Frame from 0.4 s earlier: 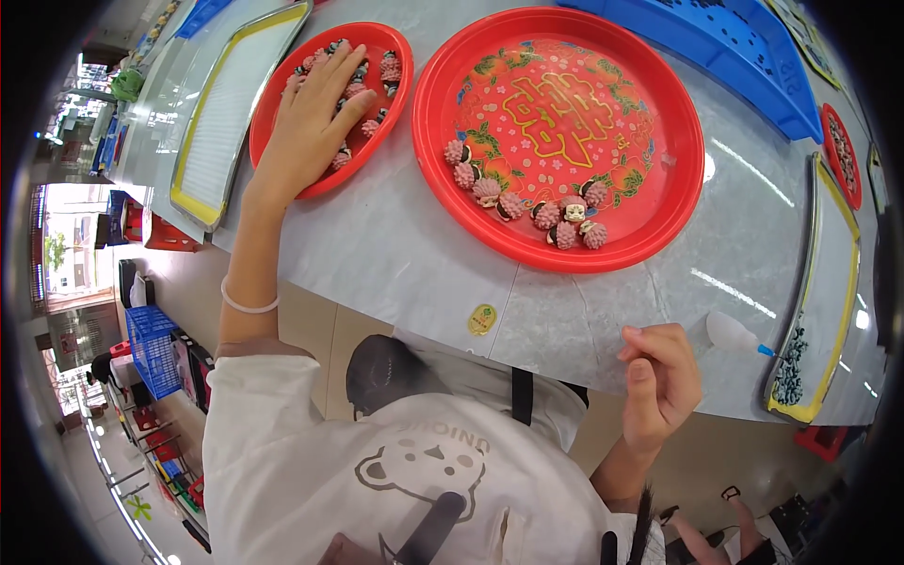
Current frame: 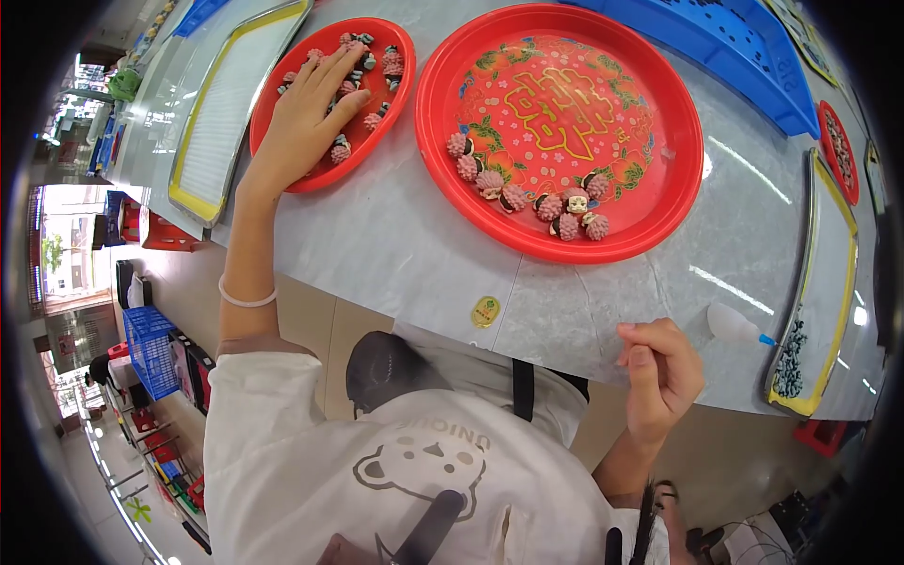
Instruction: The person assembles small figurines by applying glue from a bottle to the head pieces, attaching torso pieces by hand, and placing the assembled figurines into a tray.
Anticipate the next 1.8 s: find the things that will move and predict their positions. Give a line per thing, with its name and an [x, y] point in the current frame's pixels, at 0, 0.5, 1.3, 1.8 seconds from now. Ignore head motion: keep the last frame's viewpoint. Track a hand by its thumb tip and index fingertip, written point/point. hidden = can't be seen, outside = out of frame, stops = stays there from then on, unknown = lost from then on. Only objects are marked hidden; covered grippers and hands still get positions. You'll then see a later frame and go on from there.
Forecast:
left hand: [362, 96]/[360, 50] [353, 88]/[339, 63] [364, 119]/[357, 63] [327, 94]/[323, 61]

